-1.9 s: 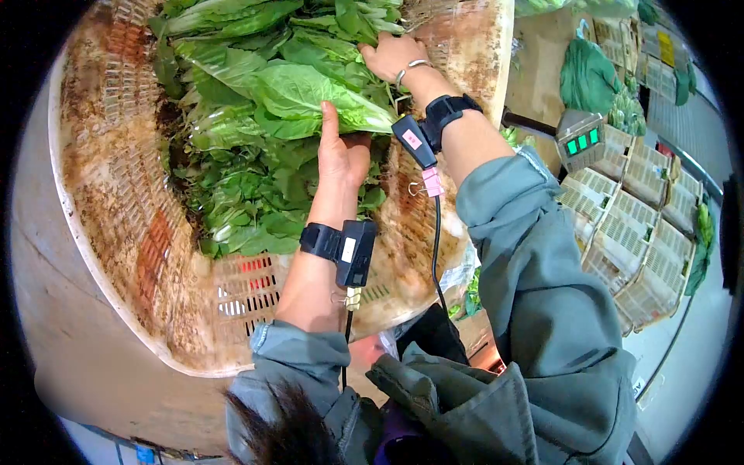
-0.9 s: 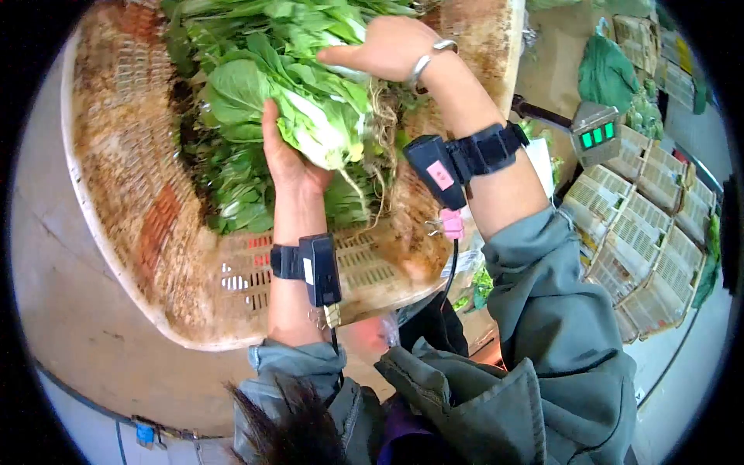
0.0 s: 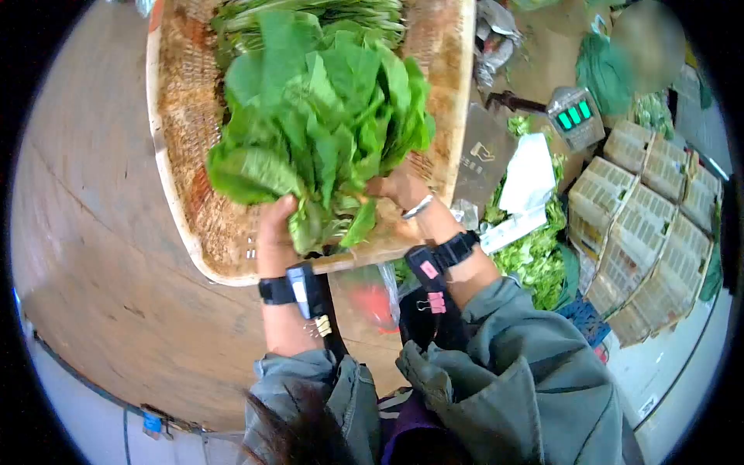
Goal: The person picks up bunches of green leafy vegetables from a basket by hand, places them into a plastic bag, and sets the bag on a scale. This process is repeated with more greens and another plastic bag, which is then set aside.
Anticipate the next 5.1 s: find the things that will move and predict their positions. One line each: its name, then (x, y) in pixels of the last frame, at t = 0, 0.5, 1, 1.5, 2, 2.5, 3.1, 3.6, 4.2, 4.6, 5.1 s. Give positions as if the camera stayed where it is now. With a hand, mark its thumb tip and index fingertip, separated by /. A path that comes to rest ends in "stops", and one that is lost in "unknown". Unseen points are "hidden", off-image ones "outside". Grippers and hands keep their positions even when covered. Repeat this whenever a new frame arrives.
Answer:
bunch of leafy greens: (320, 126) (458, 317) (457, 273) (394, 256) (396, 259) (378, 273) (376, 275) (367, 278) (405, 274) stops
clear plastic bag: (378, 285) (378, 285) (378, 285) (378, 285) (416, 256) (396, 266) (393, 259) (385, 280) (397, 264) (401, 258) (403, 250)
left hand: (275, 191)/(283, 168) (405, 307)/(393, 246) (450, 267)/(436, 265) (390, 244)/(374, 211) (391, 243)/(364, 219) (345, 248)/(334, 237) (348, 275)/(337, 273) (375, 322)/(377, 313) (351, 320)/(355, 315) (379, 315)/(376, 300) (412, 296)/(409, 287)
right hand: (347, 184)/(342, 148) (510, 274)/(493, 242) (420, 297)/(411, 300) (354, 286)/(343, 279) (379, 307)/(375, 288) (369, 281)/(367, 253) (371, 281)/(368, 254) (366, 282)/(361, 252) (428, 262)/(430, 249) (455, 259)/(454, 251) (486, 253)/(484, 248)

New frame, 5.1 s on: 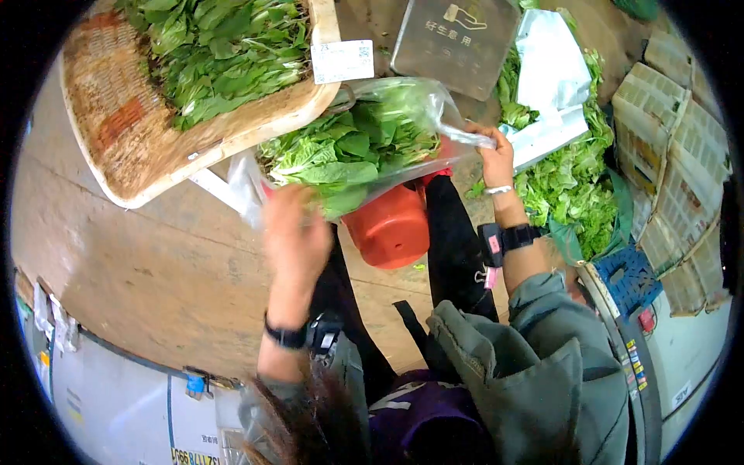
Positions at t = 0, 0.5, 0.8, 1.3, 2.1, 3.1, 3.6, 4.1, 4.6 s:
bunch of leafy greens: (316, 160) (331, 180) (289, 142) hidden hidden hidden hidden hidden hidden
bunch of leafy greens: hidden hidden hidden hidden (214, 12) (210, 9) outside outside (248, 1)
clear plastic bag: (355, 149) (372, 154) (361, 144) (386, 55) stops
left hand: (315, 199)/(304, 183) (367, 183)/(359, 152) (343, 187)/(343, 156) (262, 38)/(269, 41) outside outside outside outside outside
right hand: (473, 138)/(469, 131) (522, 140)/(503, 146) (479, 122)/(484, 114) outside outside outside (240, 15)/(254, 26) outside outside

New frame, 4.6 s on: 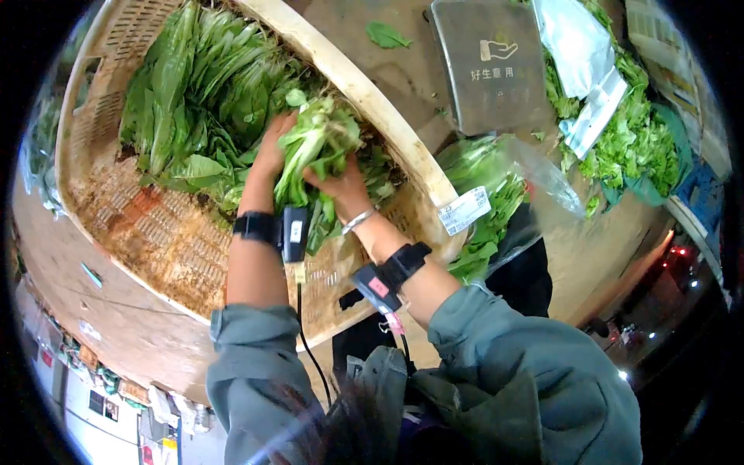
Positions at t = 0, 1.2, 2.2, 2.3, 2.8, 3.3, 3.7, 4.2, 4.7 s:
bunch of leafy greens: (314, 151) (238, 306) (499, 203) (499, 208) (487, 204) (497, 229) (493, 233) (509, 212) (509, 212)
clear plastic bag: (500, 198) (500, 198) (489, 198) (491, 209) (552, 217) (538, 228) (502, 242) (517, 205) (517, 205)
right hand: (291, 178)/(324, 138) (271, 406)/(262, 276) (533, 208)/(529, 192) (541, 219)/(540, 205) (596, 252)/(593, 258) (608, 227)/(601, 230) (603, 231)/(597, 236) (380, 254)/(391, 247) (344, 148)/(368, 145)

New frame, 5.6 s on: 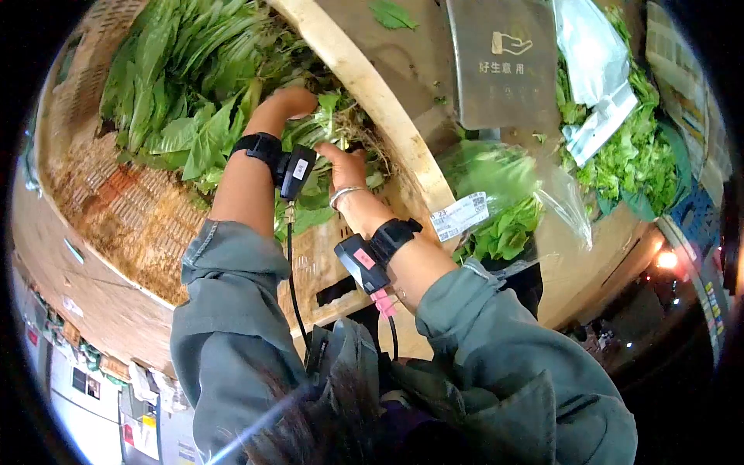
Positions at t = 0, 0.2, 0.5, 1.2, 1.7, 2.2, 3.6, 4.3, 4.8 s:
bunch of leafy greens: (305, 145) (291, 158) (288, 170) (284, 337) (582, 302) (427, 270) (440, 264) (432, 266) (442, 246)
clear plastic bag: (511, 203) (511, 203) (511, 203) (511, 203) (511, 203) (511, 203) (442, 274) (439, 287) (467, 300)
left hand: (311, 97)/(304, 98) (283, 105)/(290, 107) (247, 116)/(266, 127) (224, 332)/(245, 302) (534, 299)/(556, 274) (396, 281)/(402, 259) (409, 314)/(403, 312) (379, 307)/(365, 304) (433, 354)/(416, 340)
right hand: (313, 144)/(338, 139) (284, 160)/(312, 136) (280, 129)/(323, 97) (275, 385)/(249, 236) (567, 321)/(556, 273) (407, 305)/(377, 267) (432, 298)/(405, 291) (439, 299)/(413, 303) (430, 284)/(408, 277)

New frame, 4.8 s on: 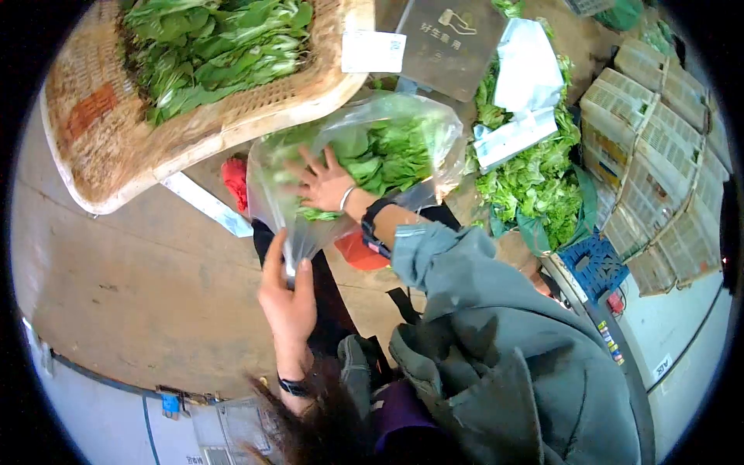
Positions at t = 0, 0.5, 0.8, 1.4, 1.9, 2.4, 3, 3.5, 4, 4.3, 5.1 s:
bunch of leafy greens: (325, 169) (342, 191) (440, 224) (673, 174) (663, 95) (642, 48) (642, 48) (557, 26) (499, 20) (518, 13) hidden
clear plastic bag: (355, 163) (351, 169) (411, 192) (593, 125) (576, 65) (538, 36) (525, 26) (549, 44) (521, 29) (519, 33) (519, 66)
left hand: (293, 257)/(272, 232) (293, 265)/(296, 270) (367, 377)/(355, 351) (699, 196)/(674, 176) (670, 52)/(654, 66) (616, 17)/(603, 18) outside (624, 15)/(611, 7) (620, 24)/(605, 18) (619, 37)/(609, 32) (164, 71)/(166, 75)
right hand: (301, 205)/(279, 186) (426, 166)/(444, 156) (556, 251)/(549, 254) (669, 207)/(655, 196) (662, 137)/(654, 136) (636, 110)/(625, 104) (629, 102)/(622, 97) (523, 50)/outside (479, 40)/(461, 14) (499, 54)/(476, 22) outside

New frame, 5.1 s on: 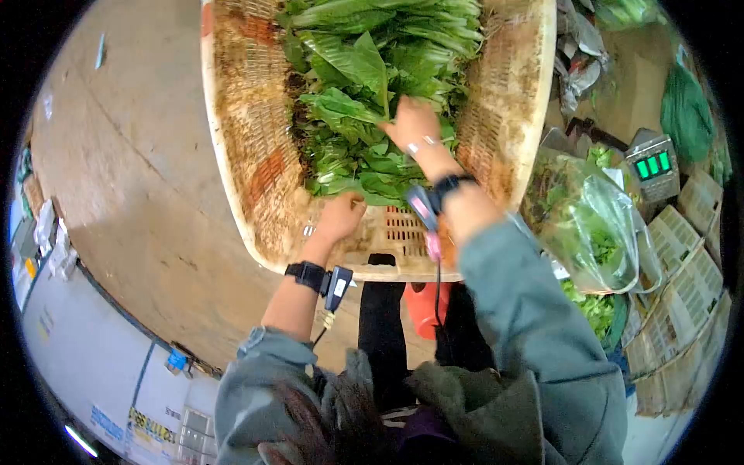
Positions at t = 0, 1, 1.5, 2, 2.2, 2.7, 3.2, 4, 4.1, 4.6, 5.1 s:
bunch of leafy greens: (372, 169) (372, 169) (399, 167) (396, 162) (401, 160) (395, 161) (390, 157) (328, 179) (307, 219) (540, 283) (591, 237)
left hand: (362, 199)/(357, 194) (373, 192)/(370, 178) (433, 165)/(437, 130) (427, 171)/(429, 140) (429, 169)/(427, 137) (423, 170)/(427, 142) (435, 145)/(422, 132) (324, 176)/(333, 170) (317, 223)/(325, 206) (628, 395)/(638, 316) (640, 262)/(635, 243)
right hand: (386, 130)/(409, 115) (413, 195)/(415, 198) (429, 193)/(428, 192) (422, 186)/(424, 195) (436, 188)/(428, 197) (426, 186)/(422, 193) (427, 169)/(453, 180) (412, 160)/(392, 168) (400, 180)/(377, 200) (588, 387)/(614, 340) (623, 270)/(619, 261)

